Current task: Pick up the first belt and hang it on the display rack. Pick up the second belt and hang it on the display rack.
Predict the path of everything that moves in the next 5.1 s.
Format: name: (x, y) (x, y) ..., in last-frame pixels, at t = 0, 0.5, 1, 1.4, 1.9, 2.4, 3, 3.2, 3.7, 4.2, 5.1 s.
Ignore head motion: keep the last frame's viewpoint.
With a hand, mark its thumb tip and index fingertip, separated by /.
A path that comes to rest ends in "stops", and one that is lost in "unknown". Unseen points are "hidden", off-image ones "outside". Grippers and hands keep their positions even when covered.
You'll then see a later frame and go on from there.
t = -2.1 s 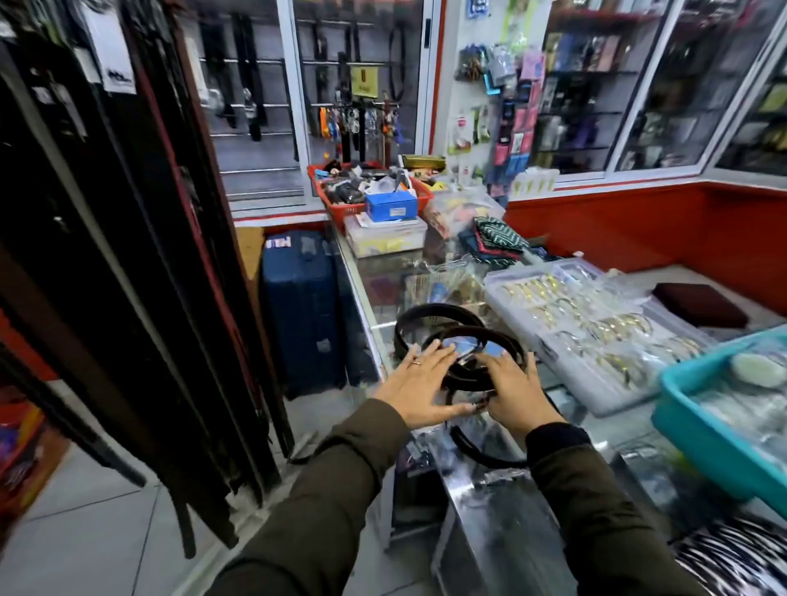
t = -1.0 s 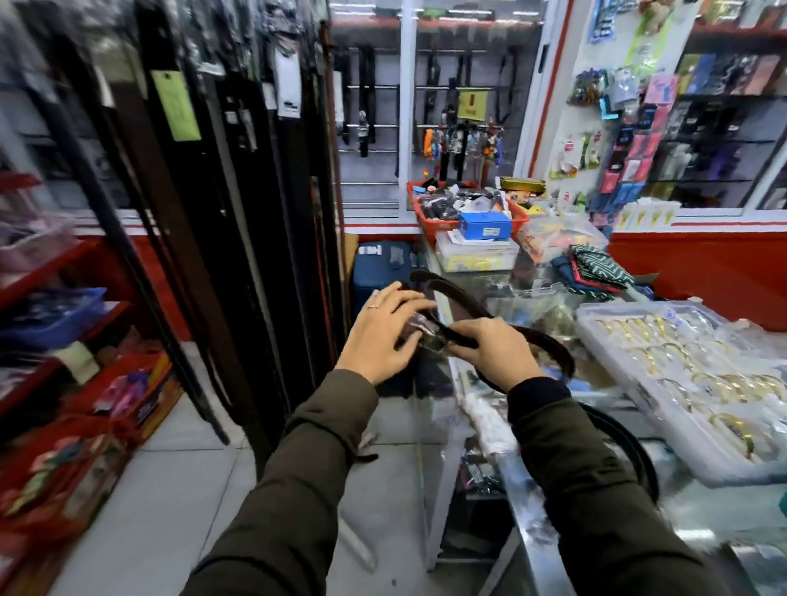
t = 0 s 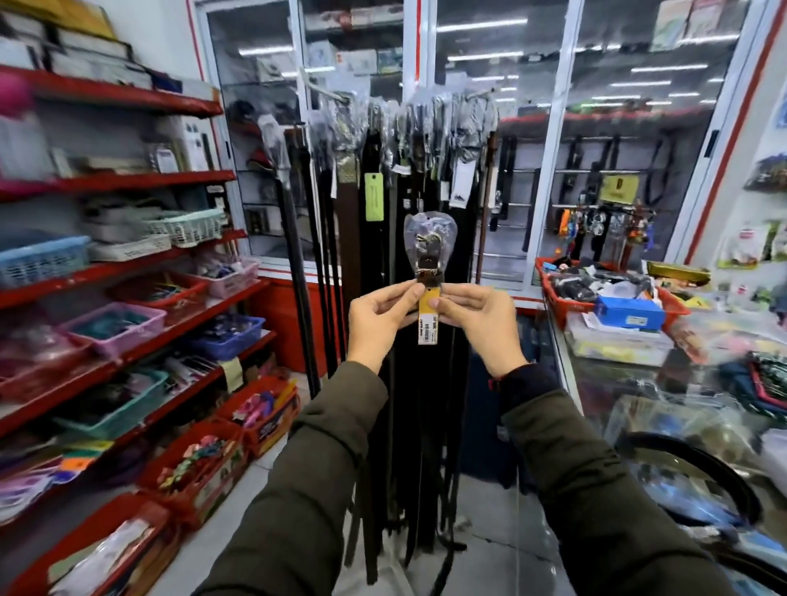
dark leather belt with yellow tag: (428, 393) (350, 321) (329, 293) (329, 292) (333, 301) stops
dark brown leather belt with yellow tag: (744, 569) (744, 569) (744, 569) (744, 569) (744, 569) (744, 569) (744, 569) outside outside (548, 542) (475, 338)
left hand: (418, 293)/(419, 286) (330, 164)/(337, 163) (299, 134)/(305, 131) (305, 136)/(311, 139) (327, 180)/(310, 143) (448, 307)/(440, 270) (679, 547)/(682, 496) outside outside (524, 452)/(523, 451) (474, 210)/(467, 202)
right hand: (433, 303)/(435, 289) (349, 171)/(353, 167) (320, 135)/(320, 133) (325, 141)/(324, 140) (374, 182)/(367, 173) (473, 299)/(486, 265) (720, 586)/(717, 530) outside outside (529, 473)/(548, 463) (489, 223)/(491, 208)

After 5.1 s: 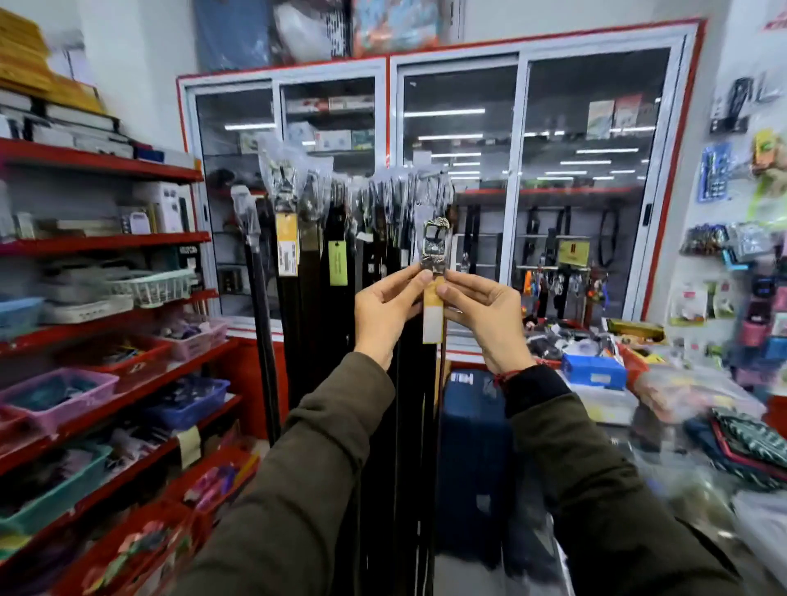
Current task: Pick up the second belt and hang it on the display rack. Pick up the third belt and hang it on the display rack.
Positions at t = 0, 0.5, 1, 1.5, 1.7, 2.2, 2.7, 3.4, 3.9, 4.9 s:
dark brown leather belt with yellow tag: (429, 406) (458, 338) (448, 343) (442, 363) (442, 363) (442, 363) (442, 363) (442, 363) (442, 363) hidden
black leather belt with wrapped buckle: (666, 557) (666, 557) (666, 557) (666, 557) (666, 557) (666, 557) (662, 561) (522, 513) (513, 548) (440, 361)
left hand: (426, 277)/(420, 268) (449, 190)/(442, 190) (441, 214)/(435, 213) (464, 306)/(455, 267) (490, 373)/(488, 333) outside/(594, 503) outside/(633, 582) (510, 506)/(510, 490) (462, 441)/(451, 435) (444, 243)/(441, 237)
right hand: (441, 290)/(442, 275) (465, 204)/(466, 193) (455, 227)/(455, 218) (486, 311)/(492, 283) (511, 373)/(517, 339) (663, 575)/(648, 515) outside (530, 530)/(540, 535) (478, 461)/(486, 447) (464, 252)/(468, 238)

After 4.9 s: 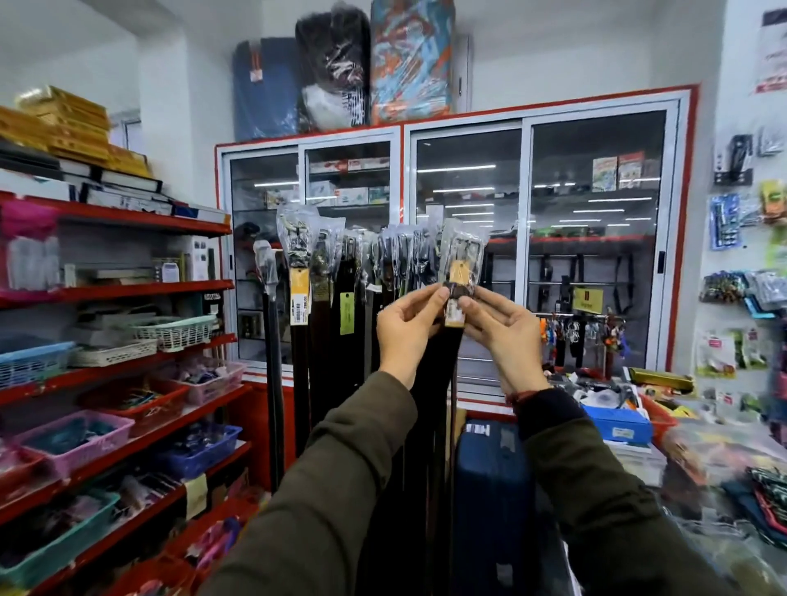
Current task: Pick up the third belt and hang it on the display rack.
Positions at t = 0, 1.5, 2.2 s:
black leather belt with wrapped buckle: (440, 412) (436, 378) (436, 378)
left hand: (444, 296)/(442, 290) (433, 304)/(426, 267) (288, 299)/(270, 263)
right hand: (463, 304)/(468, 291) (442, 311)/(449, 275) (319, 312)/(319, 270)

